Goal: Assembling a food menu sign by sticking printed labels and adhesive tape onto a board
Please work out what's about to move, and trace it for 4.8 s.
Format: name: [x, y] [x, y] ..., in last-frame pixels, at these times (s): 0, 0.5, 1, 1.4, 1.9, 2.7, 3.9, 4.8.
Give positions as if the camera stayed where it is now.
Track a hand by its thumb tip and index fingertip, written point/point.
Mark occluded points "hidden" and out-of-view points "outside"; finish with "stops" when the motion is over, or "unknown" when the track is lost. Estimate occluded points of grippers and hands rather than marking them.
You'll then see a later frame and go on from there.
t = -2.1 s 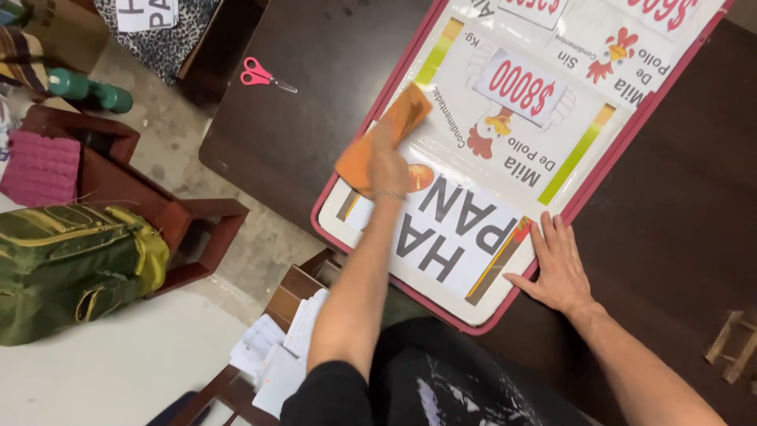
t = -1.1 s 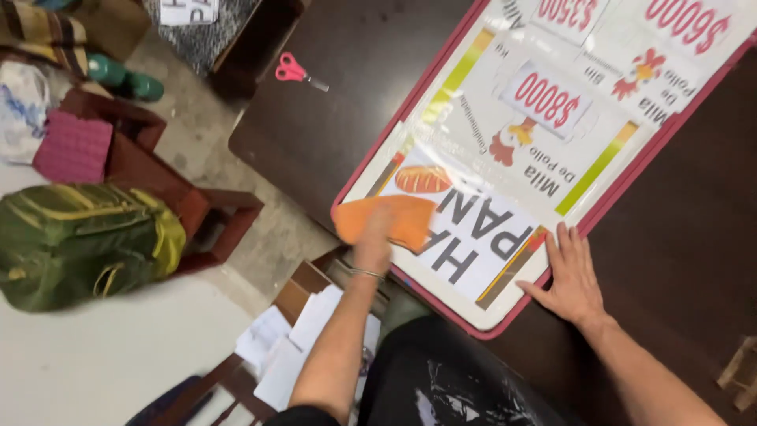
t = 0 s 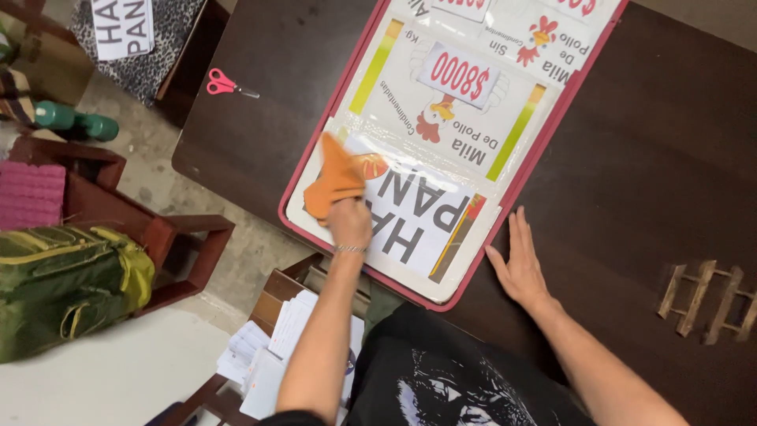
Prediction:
orange cloth: [336, 180] [507, 228] [518, 254] [559, 312] [558, 309] [561, 311] [574, 304] [576, 300]
left hand: [359, 202]/[360, 211] [498, 234]/[500, 230] [459, 238]/[458, 236] [431, 195]/[449, 182] [431, 180]/[444, 177] [456, 222]/[461, 200] [393, 183]/[393, 161] [427, 207]/[410, 172]
right hand: [487, 251]/[512, 216] [476, 270]/[491, 236] [494, 270]/[503, 249] [562, 298]/[577, 297] [563, 291]/[574, 295] [571, 299]/[579, 300] [627, 318]/[637, 317] [467, 243]/[505, 192]

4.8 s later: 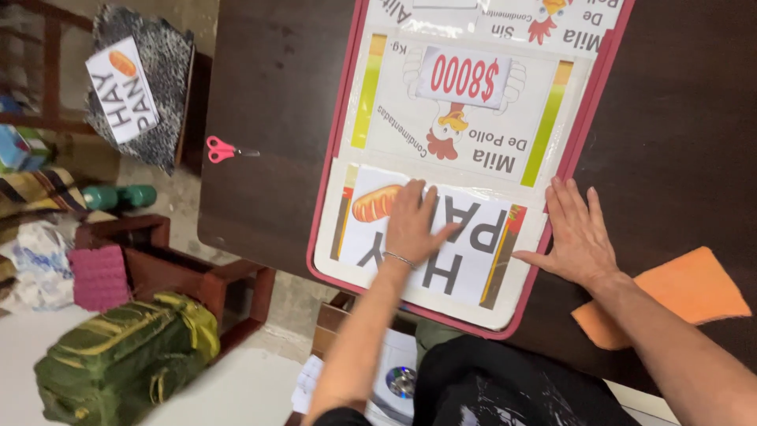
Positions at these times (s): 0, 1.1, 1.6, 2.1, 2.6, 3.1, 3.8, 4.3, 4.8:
left hand: [460, 225]/[434, 190] [489, 222]/[453, 187] [565, 254]/[529, 213] [456, 278]/[443, 254] [362, 267]/[364, 248] [443, 129]/[454, 82] [416, 76]/[419, 45] [352, 221]/[340, 180] [401, 162]/[385, 124]
right hand: [514, 257]/[548, 189] [512, 254]/[554, 185] [525, 253]/[551, 184] [515, 259]/[557, 185] [486, 258]/[511, 234] [455, 110]/[451, 78] [502, 104]/[526, 72] [469, 262]/[499, 237] [466, 178]/[500, 151]

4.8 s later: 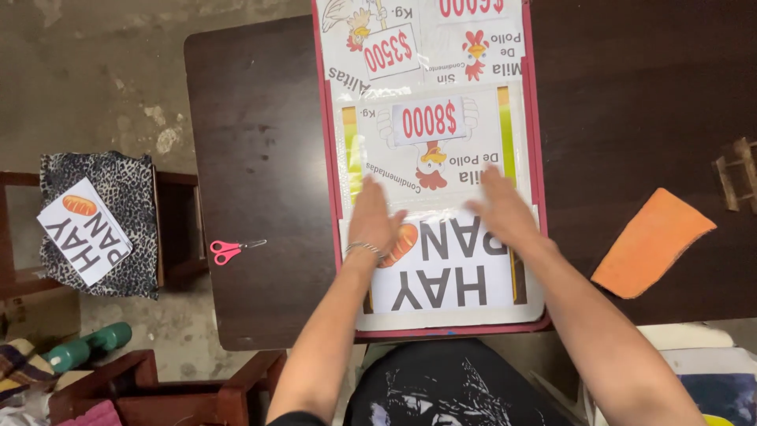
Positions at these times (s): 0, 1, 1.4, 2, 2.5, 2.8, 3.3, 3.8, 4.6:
orange cloth: [652, 243] [456, 297] [436, 263] [537, 189] [375, 153] [388, 129] [338, 130] [530, 160] [512, 215]
left hand: [403, 211]/[376, 183] [424, 271]/[420, 268] [437, 254]/[440, 245] [529, 186]/[536, 178] [380, 160]/[372, 136] [393, 139]/[386, 132] [332, 146]/[326, 121] [523, 160]/[536, 143] [510, 218]/[517, 203]
right hand: [465, 204]/[482, 173] [473, 298]/[458, 289] [483, 261]/[441, 252] [510, 254]/[544, 222] [507, 256]/[543, 222] [510, 256]/[544, 223] [510, 254]/[545, 223] [510, 253]/[544, 222] [521, 257]/[540, 223]

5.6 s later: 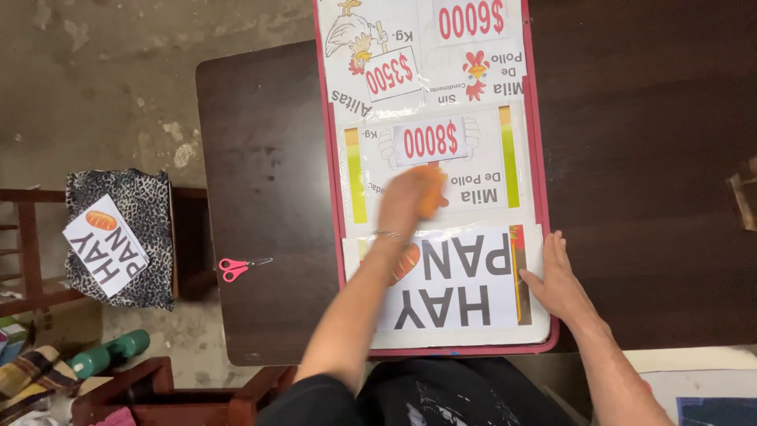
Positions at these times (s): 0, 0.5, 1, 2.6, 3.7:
orange cloth: [431, 191] [369, 148] [431, 299] [672, 271] [672, 271]
left hand: [447, 198]/[437, 204] [359, 159]/[368, 146] [442, 325]/[441, 316] [345, 408]/[349, 411] [349, 333]/[344, 338]
right hand: [521, 274]/[551, 240] [521, 272]/[552, 237] [498, 314]/[478, 292] unknown

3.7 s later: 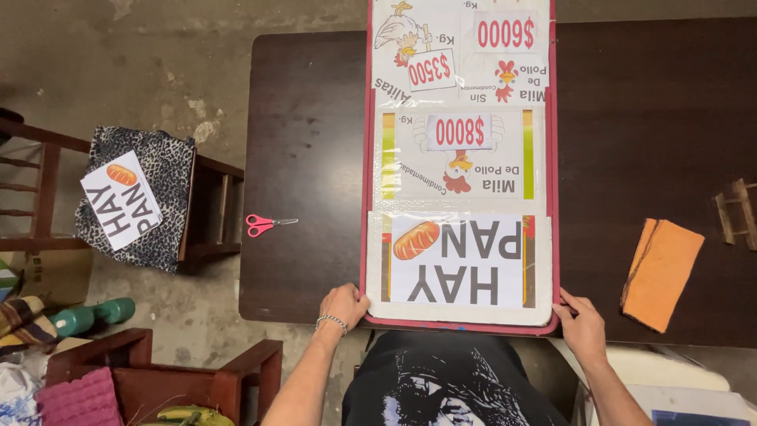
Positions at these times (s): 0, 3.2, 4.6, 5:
right hand: [557, 305]/[560, 289] [468, 110]/[490, 87] [468, 109]/[490, 93] [466, 115]/[492, 88]

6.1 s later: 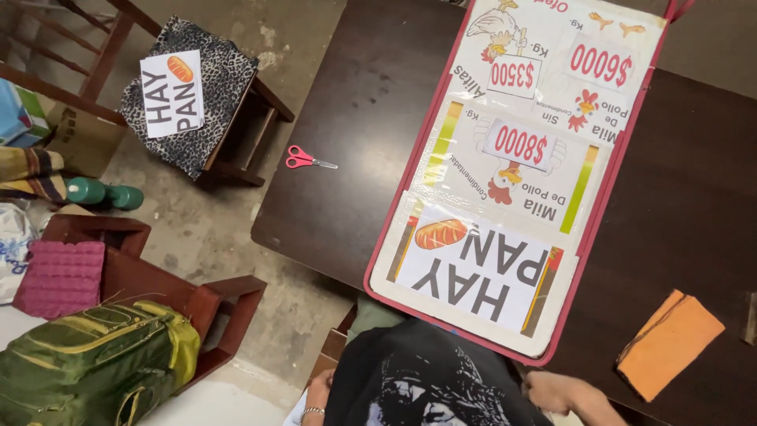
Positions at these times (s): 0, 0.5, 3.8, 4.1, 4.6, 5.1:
left hand: [332, 382]/[340, 371] [317, 342]/[315, 338] [318, 338]/[316, 337] [302, 318]/[305, 316] [249, 236]/[251, 229] [277, 261]/[275, 239]
right hand: [532, 395]/[531, 404] [512, 401]/[522, 412] [500, 400]/[496, 391] [503, 399]/[499, 381] [511, 413]/[507, 396] unknown

